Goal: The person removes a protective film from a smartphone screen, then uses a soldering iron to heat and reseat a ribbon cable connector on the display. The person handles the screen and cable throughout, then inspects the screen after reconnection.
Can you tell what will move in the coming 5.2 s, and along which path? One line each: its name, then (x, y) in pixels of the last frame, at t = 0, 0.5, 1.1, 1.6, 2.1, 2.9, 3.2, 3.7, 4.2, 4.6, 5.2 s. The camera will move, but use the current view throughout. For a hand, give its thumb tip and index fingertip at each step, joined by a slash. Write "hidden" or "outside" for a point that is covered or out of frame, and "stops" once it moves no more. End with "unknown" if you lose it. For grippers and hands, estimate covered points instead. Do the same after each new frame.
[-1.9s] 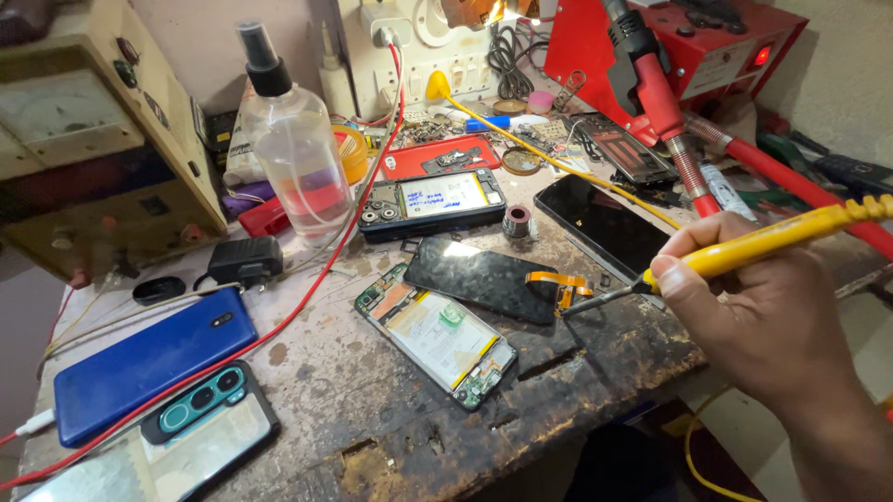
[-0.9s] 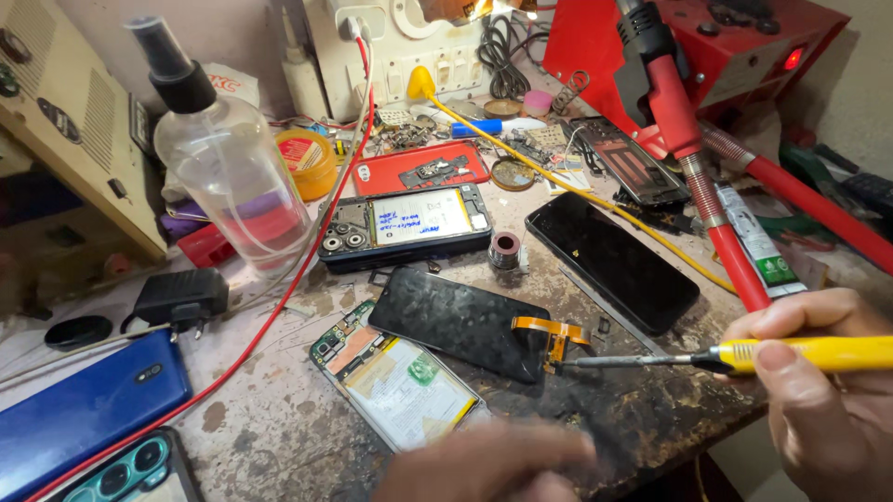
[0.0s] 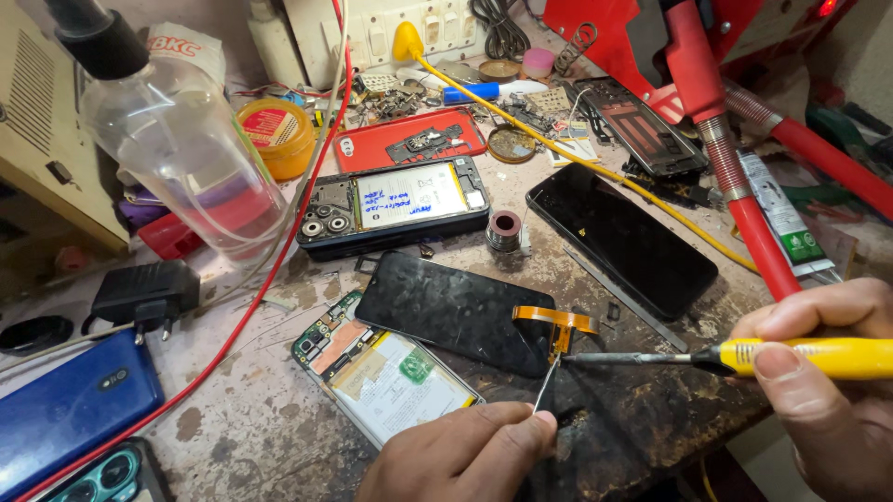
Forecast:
yellow soldering iron: (767, 358) (768, 358) (764, 357) (764, 362) (761, 364) (759, 368) (751, 360) (754, 351) (759, 197) (748, 196) (745, 199)
left hand: (537, 454)/(541, 428) (531, 448)/(538, 418) (539, 451)/(549, 416) (535, 446)/(545, 411) (536, 445)/(544, 410) (536, 443)/(545, 413) (526, 445)/(546, 408) (529, 438)/(547, 401) (536, 431)/(544, 402) stops
right hand: (772, 349)/(786, 339) (766, 351)/(780, 333) (755, 353)/(772, 330) (755, 358)/(767, 336) (746, 359)/(758, 332) (740, 366)/(758, 335) (725, 358)/(741, 331) (736, 351)/(746, 328) (765, 173)/(752, 186) (747, 175)/(740, 187) (749, 185)/(739, 198)

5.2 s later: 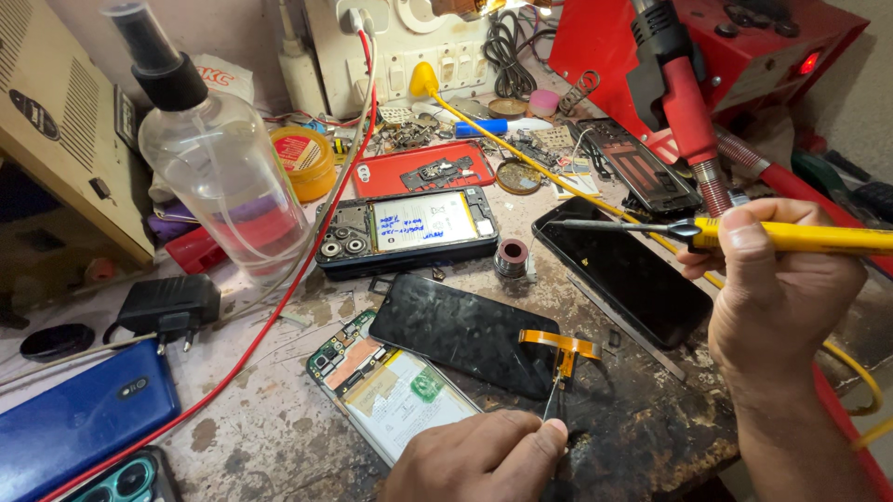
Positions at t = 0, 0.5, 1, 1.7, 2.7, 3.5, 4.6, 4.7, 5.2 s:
yellow soldering iron: (739, 236) (795, 391) (769, 393) (767, 387) (761, 383) (754, 380) (814, 364) (849, 348) (733, 353)
right hand: (742, 224)/(734, 234) (832, 392)/(826, 390) (776, 385)/(787, 377) (773, 378)/(786, 374) (763, 374)/(778, 367) (752, 368)/(771, 362) (834, 353)/(822, 353) (817, 342)/(799, 337) (712, 341)/(720, 334)

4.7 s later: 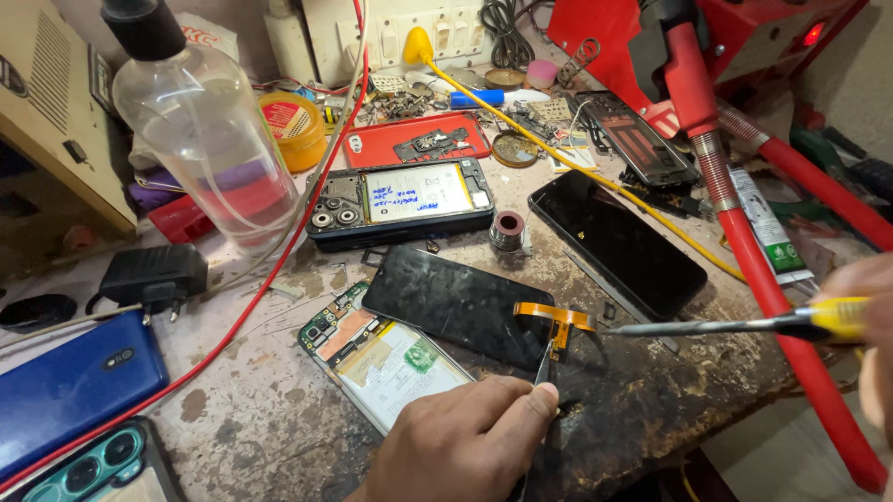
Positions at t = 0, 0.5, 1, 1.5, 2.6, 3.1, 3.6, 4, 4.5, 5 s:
yellow soldering iron: (837, 321) (729, 320) (730, 316) (747, 302) outside outside (657, 8) (631, 50) stops
metal tweezers: (544, 374) (542, 376) (542, 377) (540, 378) hidden hidden (574, 379) (503, 393) (502, 384) (554, 333)
right hand: (805, 316)/(787, 312) (705, 312)/(714, 305) (703, 313)/(714, 304) (734, 300)/(740, 281) outside (621, 14)/(643, 16) (620, 22)/(643, 15) (631, 274)/(629, 237) (600, 386)/(587, 355) (597, 427)/(613, 380)

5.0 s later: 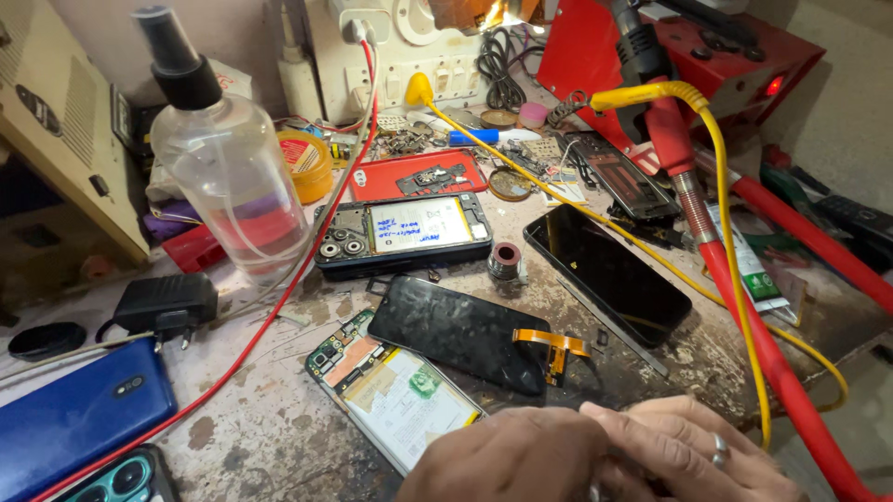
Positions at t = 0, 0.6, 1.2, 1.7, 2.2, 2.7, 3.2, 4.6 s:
black phone display with orange ribbon cable: (459, 335) (492, 343) (525, 288) (599, 326) (599, 349) (590, 352) (592, 355) (544, 328)
metal tweezers: (553, 358) (597, 316) (653, 380) stops
left hand: (585, 457)/(587, 421) (489, 407)/(511, 281) (538, 360)/(550, 234) (605, 411)/(617, 226) (607, 407)/(645, 277) (596, 403)/(630, 278) (614, 360)/(564, 193) (529, 253)/(517, 220)
right hand: (595, 451)/(609, 404) (604, 368)/(609, 351) (633, 306)/(638, 277) (680, 306)/(694, 275) (675, 294)/(677, 268) (665, 285)/(664, 251) (660, 287)/(664, 247) (596, 440)/(599, 384)

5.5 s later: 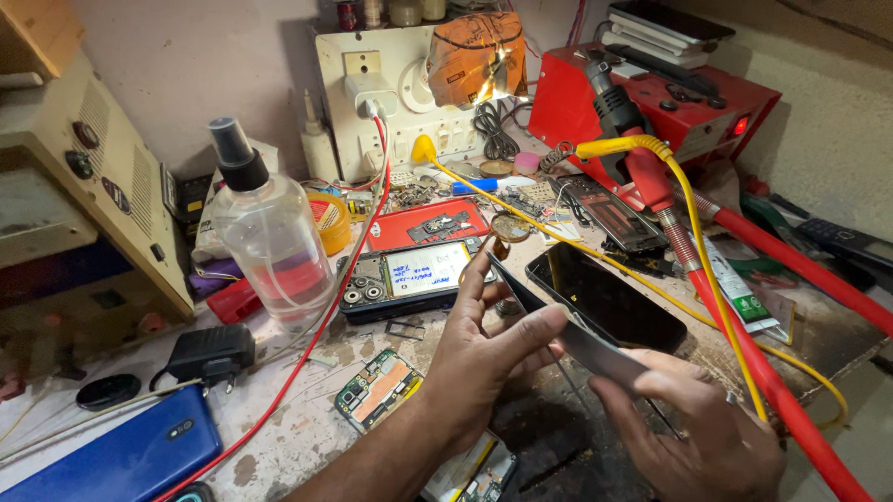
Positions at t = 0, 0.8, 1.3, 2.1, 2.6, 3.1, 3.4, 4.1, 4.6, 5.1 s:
black phone display with orange ribbon cable: (551, 321) (572, 313) (570, 307) (577, 315) (582, 317) (577, 305) (572, 306) (570, 315) stops
left hand: (554, 316)/(503, 243) (588, 333)/(553, 262) (592, 335)/(546, 247) (596, 353)/(547, 241) (597, 358)/(552, 239) (596, 358)/(546, 237) (595, 357)/(532, 233) (591, 356)/(529, 240) stops
right hand: (598, 382)/(646, 370) (597, 343)/(602, 301) (588, 321)/(592, 281) (589, 304)/(582, 273) (595, 302)/(592, 274) stops

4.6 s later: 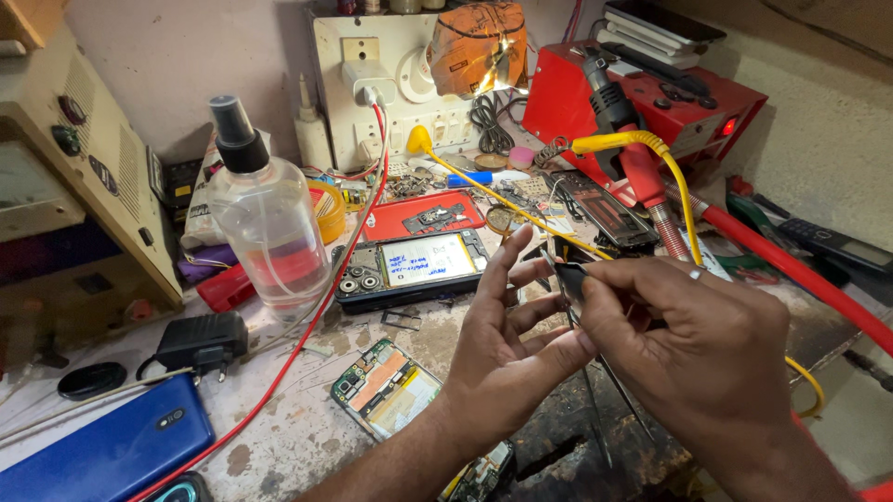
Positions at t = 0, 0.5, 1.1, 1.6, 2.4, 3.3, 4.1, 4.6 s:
black phone display with orange ribbon cable: (569, 307) (566, 308) (559, 305) (559, 314) (551, 324) (527, 353) (515, 366) (485, 392)
silvery screen film sheet: (580, 307) (578, 308) (574, 300) (593, 325) (616, 329) (620, 269) (557, 255) (557, 255)
left hand: (587, 346)/(522, 232) (584, 344)/(521, 233) (585, 342)/(509, 233) (580, 342)/(505, 242) (552, 317)/(502, 249) (464, 267)/(556, 272) (470, 267)/(559, 280) (490, 272)/(559, 347)
right hand: (591, 288)/(599, 268) (592, 287)/(597, 267) (589, 286)/(596, 271) (598, 278)/(609, 268) (612, 254)/(625, 247) (662, 201)/(660, 193) (606, 302)/(621, 244) (568, 394)/(529, 246)

